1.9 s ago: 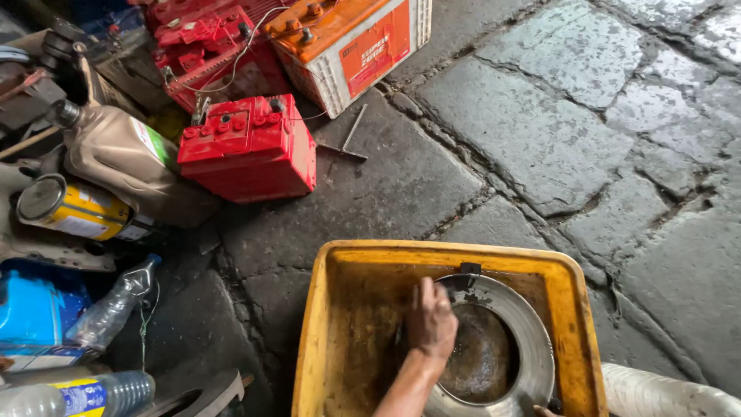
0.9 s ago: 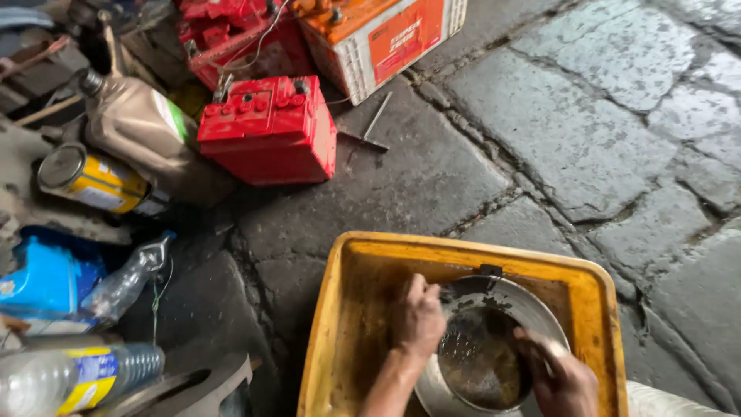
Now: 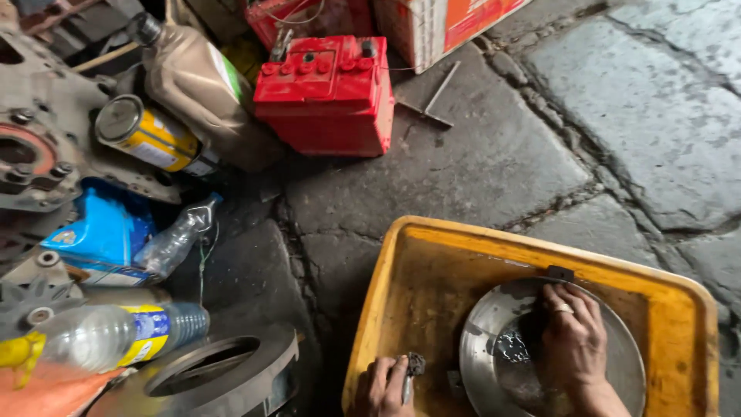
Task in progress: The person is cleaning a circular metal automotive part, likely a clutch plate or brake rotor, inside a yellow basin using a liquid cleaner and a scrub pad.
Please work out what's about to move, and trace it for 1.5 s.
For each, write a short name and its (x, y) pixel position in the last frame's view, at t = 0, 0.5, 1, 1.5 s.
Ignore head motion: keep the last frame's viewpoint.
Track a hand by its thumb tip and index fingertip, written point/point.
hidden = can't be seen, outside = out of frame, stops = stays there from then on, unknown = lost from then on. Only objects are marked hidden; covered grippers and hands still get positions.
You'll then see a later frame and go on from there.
dark steel wool scrubber: (415, 364) (395, 361) (407, 362) (401, 364)
right hand: (530, 320)/(534, 288) (520, 319)/(508, 290) (523, 319)/(526, 288) (518, 323)/(510, 289)

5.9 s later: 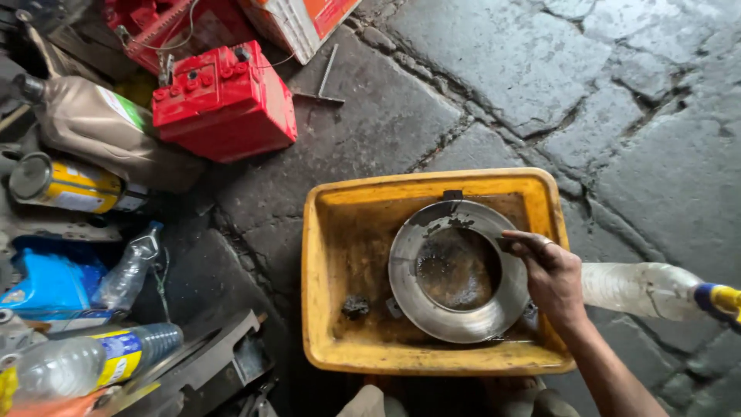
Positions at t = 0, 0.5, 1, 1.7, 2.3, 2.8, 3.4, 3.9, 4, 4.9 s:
black sandpaper piece: (507, 243) (507, 235) (490, 244) hidden hidden hidden hidden hidden hidden hidden
right hand: (516, 247)/(506, 233) (516, 243)/(508, 230) (499, 253)/(493, 242) (450, 235)/(437, 215) (442, 244)/(427, 231) (431, 234)/(420, 220) (438, 235)/(424, 221) (432, 233)/(416, 216) (437, 228)/(423, 211) (427, 230)/(418, 220)

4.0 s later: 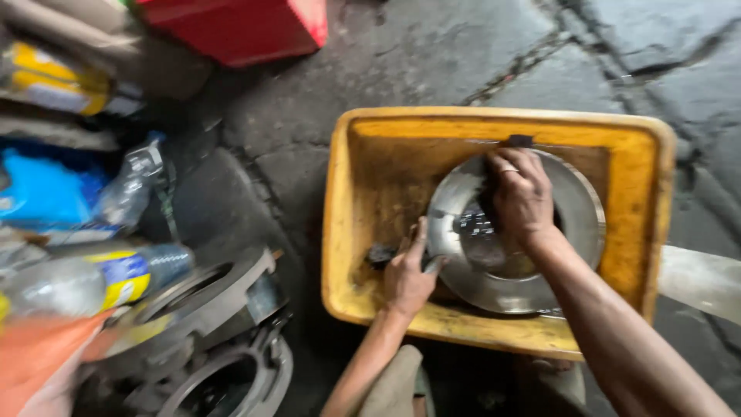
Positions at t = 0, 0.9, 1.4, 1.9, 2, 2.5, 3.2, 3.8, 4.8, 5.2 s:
clear spray bottle with yellow and blue trigger head: (704, 281) (704, 281) (704, 281) (704, 281) (704, 281) (704, 281) (704, 281) (704, 281) outside (657, 279)
left hand: (447, 263)/(421, 217) (444, 261)/(418, 217) (445, 262)/(420, 217) (446, 261)/(421, 217) (447, 261)/(420, 217) (443, 260)/(414, 217) (448, 264)/(424, 219) (447, 262)/(419, 218) outside outside
right hand: (488, 182)/(475, 159) (476, 183)/(468, 170) (496, 194)/(484, 173) (497, 204)/(487, 185) (505, 208)/(492, 188) (516, 205)/(508, 175) (513, 201)/(500, 176) (524, 209)/(518, 176) (534, 204)/(522, 183) (525, 211)/(516, 182)

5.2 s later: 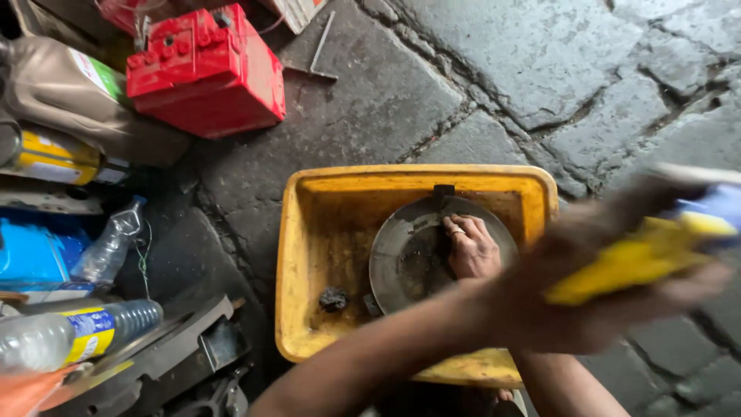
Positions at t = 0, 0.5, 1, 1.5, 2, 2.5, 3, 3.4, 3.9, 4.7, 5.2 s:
clear spray bottle with yellow and blue trigger head: (567, 295) (310, 310) (354, 328) (369, 332) (372, 337) (373, 328) (391, 332) (397, 335) (410, 343) (393, 329) (394, 330)
black sandpaper piece: (447, 221) (446, 214) (454, 217) (452, 215) (454, 215) (454, 215) (455, 215) (455, 215) (456, 221) (540, 208) (455, 204)
left hand: (679, 304)/(673, 259) (359, 253)/(352, 234) (395, 277)/(387, 269) (416, 288)/(395, 278) (420, 295)/(399, 266) (418, 281)/(402, 265) (438, 284)/(413, 268) (446, 287)/(420, 281) (459, 293)/(429, 289) (432, 274)/(408, 279) (434, 277)/(406, 280)
right hand: (457, 242)/(446, 218) (456, 236)/(446, 216) (463, 235)/(451, 216) (462, 235)/(450, 216) (463, 236)/(451, 214) (464, 236)/(452, 214) (462, 236)/(453, 215) (462, 235)/(453, 215) (465, 230)/(456, 215) (551, 207)/(551, 196) (465, 212)/(456, 197)

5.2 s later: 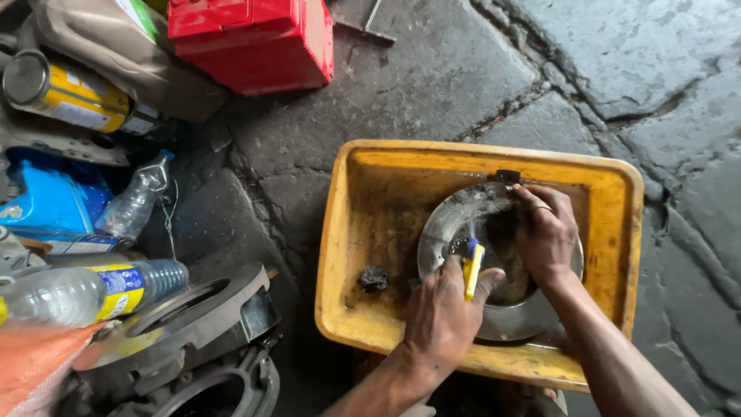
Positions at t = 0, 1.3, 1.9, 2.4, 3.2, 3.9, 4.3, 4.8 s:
clear spray bottle with yellow and blue trigger head: (449, 328) (378, 330) (183, 211) (224, 203) (209, 182) stops
black sandpaper piece: (516, 197) (501, 193) hidden hidden hidden (462, 216) hidden hidden
left hand: (503, 276)/(464, 276) (412, 313)/(411, 265) (128, 188)/(109, 163) (213, 185)/(168, 175) (320, 229)/(273, 229) (338, 236)/(327, 223) stops
right hand: (526, 207)/(520, 190) (472, 218)/(468, 198) (482, 213)/(475, 200) (470, 221)/(453, 203) (479, 220)/(465, 197) (479, 234)/(465, 208) (496, 233)/(487, 217) (503, 228)/(492, 210)

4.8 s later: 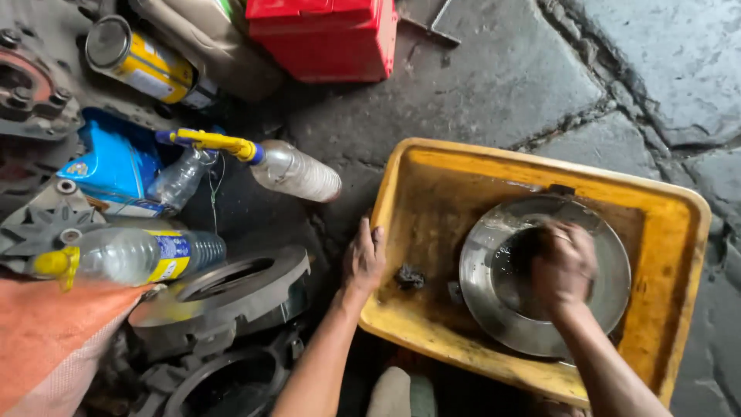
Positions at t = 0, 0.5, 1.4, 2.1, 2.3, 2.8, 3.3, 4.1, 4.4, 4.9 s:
black sandpaper piece: hidden hidden hidden hidden (480, 276) (496, 240) (486, 262) hidden hidden hidden
right hand: (550, 248)/(541, 229) (547, 250)/(542, 229) (521, 254)/(513, 240) (511, 278)/(498, 256) (507, 276)/(491, 258) (520, 271)/(502, 253) (510, 282)/(493, 261) (516, 264)/(502, 240) (494, 265)/(479, 243) (489, 262)/(473, 245)

